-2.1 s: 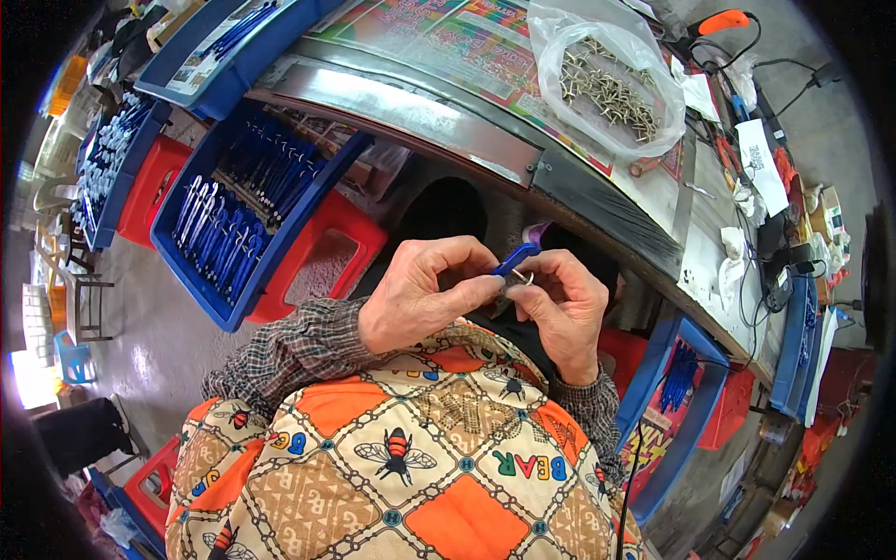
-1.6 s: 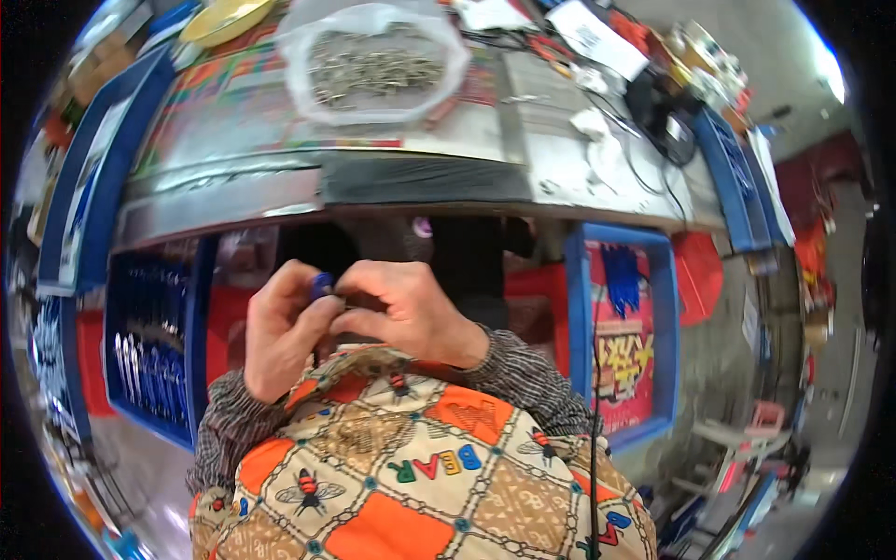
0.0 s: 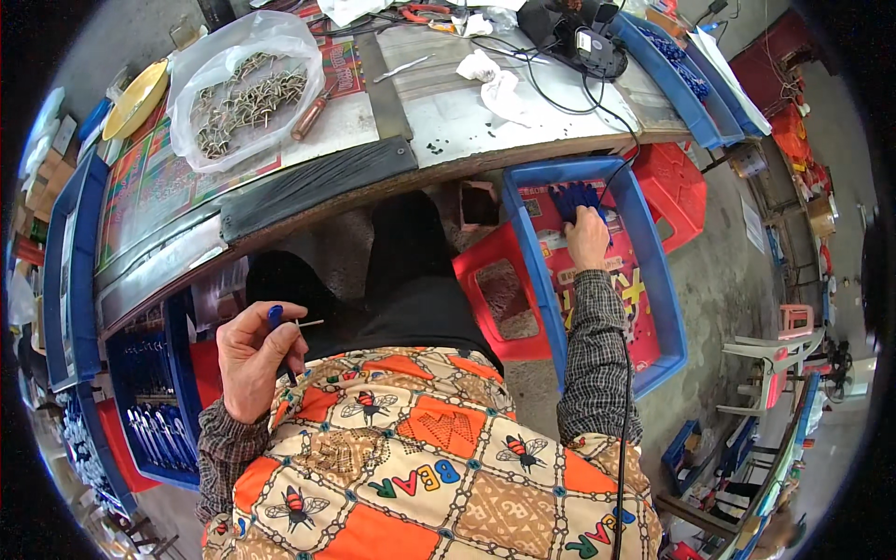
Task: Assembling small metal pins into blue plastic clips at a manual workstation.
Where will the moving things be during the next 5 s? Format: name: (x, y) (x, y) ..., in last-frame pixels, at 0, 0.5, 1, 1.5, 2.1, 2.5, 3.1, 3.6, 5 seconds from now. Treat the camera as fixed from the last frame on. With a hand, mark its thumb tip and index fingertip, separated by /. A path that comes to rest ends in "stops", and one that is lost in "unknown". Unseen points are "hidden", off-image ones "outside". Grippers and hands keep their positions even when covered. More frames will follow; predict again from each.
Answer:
blue plastic clip arm: (281, 336) (283, 337) (282, 333) (283, 311) (314, 284) (301, 302) (261, 287) (262, 289) (268, 318)
metal pin with center wheel: (309, 323) (312, 325) (312, 321) (317, 312) hidden hidden hidden hidden (289, 320)
blue plastic clip arm: hidden hidden hidden (565, 184) (326, 243) (301, 248) (259, 244) (258, 246) (342, 262)
left hand: (292, 325)/(300, 314) (294, 324)/(300, 315) (292, 320)/(300, 313) (301, 311)/(311, 303) (330, 295)/(332, 280) (319, 311)/(315, 298) (276, 289)/(276, 276) (278, 291)/(273, 283) (277, 321)/(291, 318)
right hand: (570, 223)/(579, 221) (564, 220)/(572, 219) (566, 218)/(574, 219) (559, 189)/(556, 191) (322, 254)/(321, 257) (291, 265)/(299, 268) (290, 320)/(295, 303) (292, 315)/(300, 312) (337, 248)/(324, 237)

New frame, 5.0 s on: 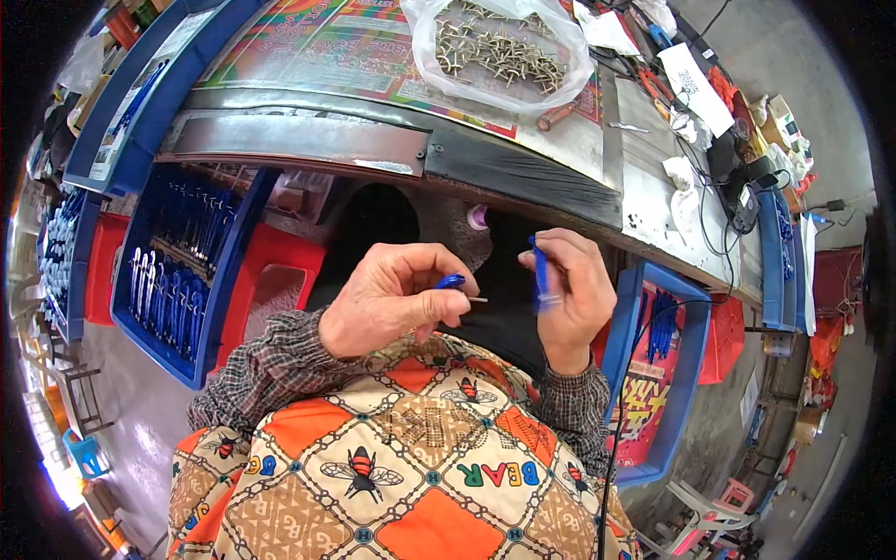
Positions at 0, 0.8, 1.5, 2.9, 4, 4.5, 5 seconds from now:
blue plastic clip arm: (448, 283) (472, 274) (484, 263) (475, 267) (479, 272) stops
metal pin with center wheel: (475, 300) (497, 281) (507, 271) (499, 275) (502, 279) (503, 282) (494, 284)
blue plastic clip arm: (540, 273) (581, 274) (578, 269) (576, 272) (573, 275) (566, 289) (541, 296)
left hand: (465, 294)/(471, 295) (478, 287)/(492, 274) (496, 277)/(506, 265) (490, 282)/(501, 269) (489, 288)/(501, 273) (488, 286)/(500, 275) (481, 289)/(493, 278)
right hand: (539, 256)/(543, 242) (540, 278)/(540, 267) (525, 277)/(529, 264) (526, 281)/(527, 266) (515, 286)/(522, 270) (513, 290)/(519, 275) (507, 301)/(512, 280)

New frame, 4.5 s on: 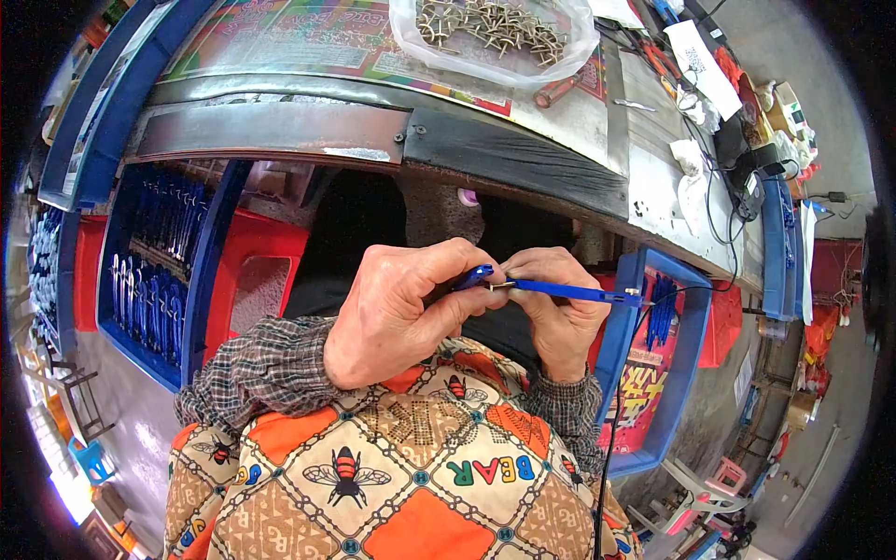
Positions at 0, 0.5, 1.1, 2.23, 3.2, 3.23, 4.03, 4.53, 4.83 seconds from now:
blue plastic clip arm: (470, 279) (465, 277) (470, 299) (426, 255) (418, 255) (419, 251) (476, 295) (420, 247) (430, 248)
metal pin with center wheel: (496, 286) (486, 287) hidden (477, 313) hidden hidden hidden hidden hidden
blue plastic clip arm: (567, 291) (538, 297) (509, 245) (484, 275) (528, 280) (526, 277) (512, 316) (547, 261) (518, 250)
left hand: (479, 290)/(492, 277) (471, 293)/(484, 281) (460, 302)/(479, 287) (455, 336)/(484, 322) (467, 311)/(496, 291) (466, 311)/(497, 290) (476, 294)/(502, 279) (463, 305)/(492, 289) (464, 330)/(492, 313)
right hand: (508, 290)/(514, 275) (500, 301)/(506, 280) (491, 291)/(492, 286) (500, 296)/(500, 258) (520, 285)/(507, 286) (522, 283)/(508, 287) (534, 275)/(531, 243) (514, 283)/(505, 276) (507, 290)/(502, 316)

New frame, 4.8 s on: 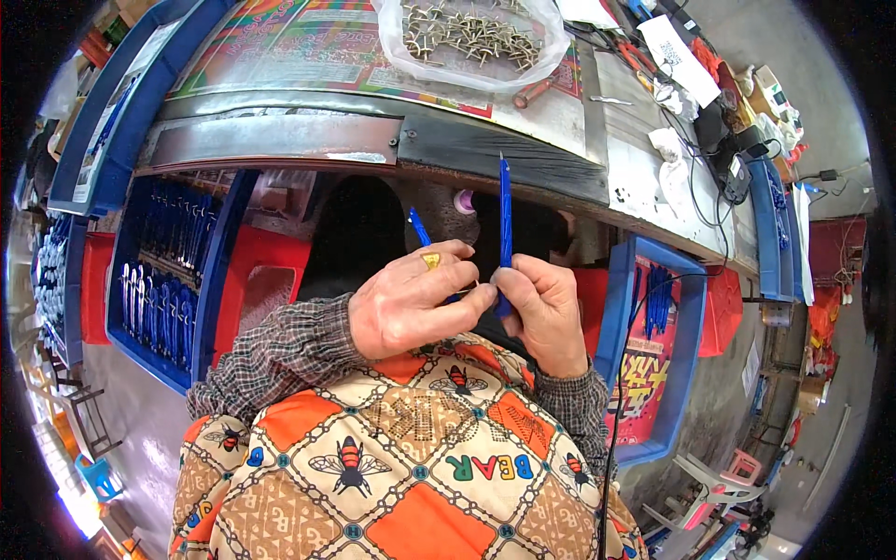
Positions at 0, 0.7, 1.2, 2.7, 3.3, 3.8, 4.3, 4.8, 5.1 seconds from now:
blue plastic clip arm: (424, 237) (460, 302) (426, 235) (453, 296) (438, 273) (408, 241) (455, 317) (427, 287) (437, 310)
metal pin with center wheel: hidden hidden hidden (493, 287) (483, 262) hidden hidden hidden hidden
blue plastic clip arm: (505, 235) (505, 278) (513, 306) (499, 265) (497, 285) (523, 251) (505, 254) (494, 312) (491, 273)
left hand: (460, 312)/(484, 292) (454, 305)/(488, 291) (458, 299)/(489, 281) (464, 304)/(480, 287) (459, 279)/(470, 262) (441, 296)/(473, 283) (448, 314)/(483, 305) (435, 290)/(460, 272) (448, 316)/(468, 304)
right hand: (497, 272)/(495, 298) (507, 289)/(505, 267) (506, 263)/(495, 291) (491, 305)/(492, 262) (511, 270)/(507, 243) (493, 272)/(489, 266) (502, 276)/(500, 237) (522, 345)/(482, 323) (527, 265)/(479, 254)

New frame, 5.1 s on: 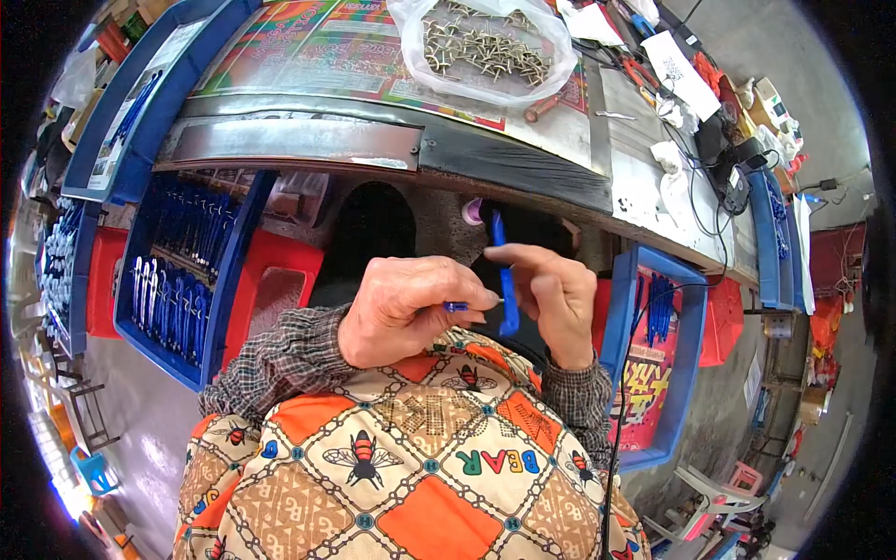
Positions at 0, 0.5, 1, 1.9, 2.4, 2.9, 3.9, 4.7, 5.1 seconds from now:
blue plastic clip arm: (455, 305) (448, 294) (443, 284) (451, 310) (431, 275) (423, 271) (424, 255) (444, 258) (443, 245)
metal pin with center wheel: hidden hidden hidden hidden (465, 271) (462, 267) (455, 259) (476, 243) (470, 244)
blue plastic clip arm: (504, 273) (521, 247) (506, 317) (507, 244) (489, 310) (474, 278) (471, 263) (488, 265) (484, 265)
left hand: (465, 312)/(485, 299) (461, 298)/(479, 284) (455, 290)/(474, 274) (456, 308)/(477, 299) (446, 282)/(461, 266) (449, 288)/(456, 280) (445, 260)/(452, 252) (453, 267)/(460, 244) (450, 259)/(454, 245)
right hand: (538, 266)/(493, 256) (548, 310)/(497, 276) (535, 327)/(485, 311) (526, 290)/(483, 261) (499, 334)/(473, 321) (469, 292)/(465, 270) (467, 280)/(468, 279) (487, 259)/(479, 276) (482, 260)/(477, 275)

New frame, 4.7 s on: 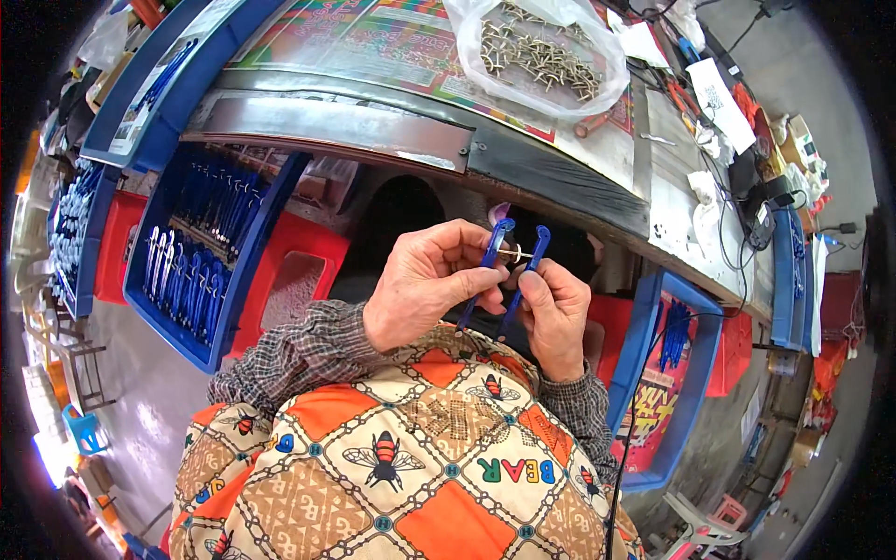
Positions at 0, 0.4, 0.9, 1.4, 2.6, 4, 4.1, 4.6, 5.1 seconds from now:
blue plastic clip arm: (484, 266) (484, 252) (482, 269) (481, 253) (531, 209) (521, 193) (526, 194) (522, 195) (513, 190)
metal pin with center wheel: (517, 253) (510, 254) (501, 246) (503, 244) (515, 183) (512, 169) (515, 171) (514, 171) (504, 170)
blue plastic clip arm: (525, 277) (521, 277) (522, 250) (527, 252) (539, 167) (516, 151) (518, 152) (517, 154) (510, 155)
left hand: (493, 276)/(501, 253) (490, 267)/(495, 254) (485, 258)/(486, 245) (475, 261)/(484, 231) (480, 205)/(493, 189) (498, 190)/(501, 177) (501, 190)/(501, 179) (503, 193)/(503, 179) (490, 192)/(495, 177)
right hand: (526, 271)/(515, 287) (521, 271)/(513, 285) (519, 255)/(507, 261) (491, 286)/(507, 248) (536, 219)/(557, 162) (529, 206)/(542, 149) stops

